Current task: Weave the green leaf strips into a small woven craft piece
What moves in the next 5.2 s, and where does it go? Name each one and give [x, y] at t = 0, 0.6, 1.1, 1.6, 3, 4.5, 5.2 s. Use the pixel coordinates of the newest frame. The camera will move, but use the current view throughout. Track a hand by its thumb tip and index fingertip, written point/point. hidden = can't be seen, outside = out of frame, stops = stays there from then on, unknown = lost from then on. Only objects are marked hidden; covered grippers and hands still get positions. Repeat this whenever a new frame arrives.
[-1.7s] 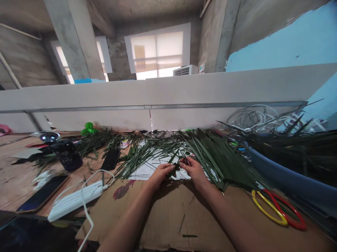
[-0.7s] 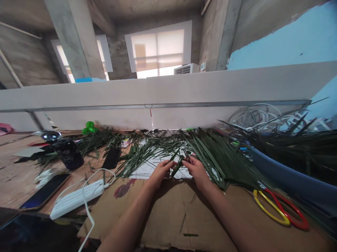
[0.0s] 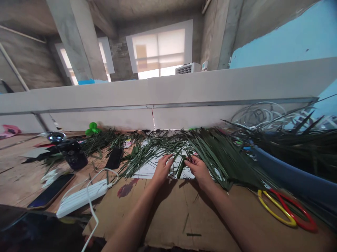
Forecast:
folded green leaf piece: [181, 167] [181, 166] [176, 166] stops
left hand: [175, 160]/[175, 157] [184, 169]/[180, 169] [177, 162]/[173, 164] [175, 162]/[172, 165] [175, 162]/[171, 164] [178, 165]/[174, 167] [177, 164]/[175, 166]
right hand: [183, 160]/[186, 161] [184, 159]/[185, 159] [178, 166]/[180, 168] [179, 164]/[181, 167] stops

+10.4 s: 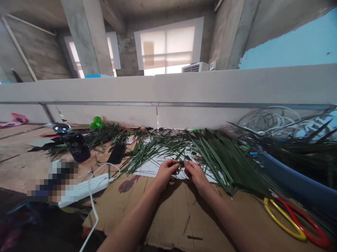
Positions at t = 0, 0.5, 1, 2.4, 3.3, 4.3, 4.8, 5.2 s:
folded green leaf piece: [181, 164] [181, 164] [182, 164] [167, 162] [171, 163] stops
left hand: [182, 164]/[180, 165] [182, 165]/[180, 165] [182, 165]/[181, 166] [168, 160]/[167, 156] [173, 162]/[171, 159] [173, 161]/[170, 159] [174, 163]/[170, 160] [175, 164]/[171, 160]
right hand: [184, 161]/[183, 168] [185, 161]/[184, 168] [185, 161]/[184, 167] [177, 164]/[178, 168] [174, 167]/[176, 168] stops

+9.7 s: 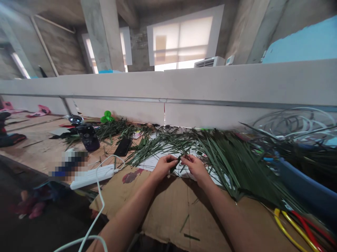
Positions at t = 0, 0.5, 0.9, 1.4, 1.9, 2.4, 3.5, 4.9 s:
folded green leaf piece: [176, 163] [178, 160] [177, 160] [178, 160] [177, 161] [177, 163] [179, 161] [139, 137]
left hand: [181, 161]/[178, 163] [178, 161]/[176, 163] [178, 161]/[176, 163] [178, 162]/[176, 163] [179, 164]/[176, 165] [178, 165]/[176, 166] [180, 161]/[177, 165] [141, 138]/[138, 137]
right hand: [182, 156]/[183, 159] [182, 156]/[180, 162] [181, 156]/[180, 163] [180, 156]/[181, 163] [180, 157]/[181, 164] [179, 158]/[180, 165] [184, 157]/[185, 159] [190, 158]/[188, 155]

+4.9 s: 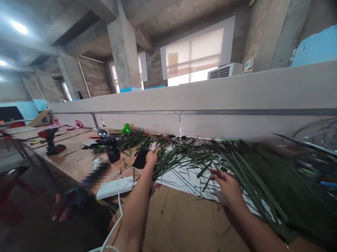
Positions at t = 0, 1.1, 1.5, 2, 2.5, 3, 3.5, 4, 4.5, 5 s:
green leaf strip: hidden [217, 174] [207, 170] [202, 174] [206, 174] [207, 177] [203, 174] [204, 175] [205, 176] [207, 176]
left hand: [159, 149]/[156, 149] [186, 171]/[190, 169] [205, 168]/[205, 170] [203, 173]/[200, 175] [196, 169]/[193, 161] [205, 177]/[204, 180] [202, 170]/[200, 175] [206, 174]/[203, 177] [209, 177]/[203, 176] [209, 179]/[206, 182]
right hand: [213, 174]/[210, 171] [229, 187]/[233, 189] [214, 178]/[215, 179] [209, 180]/[209, 178] [214, 180]/[212, 181] [218, 174]/[215, 171] [209, 171]/[207, 178] [206, 173]/[207, 180] [205, 175]/[207, 178] [216, 170]/[219, 176]

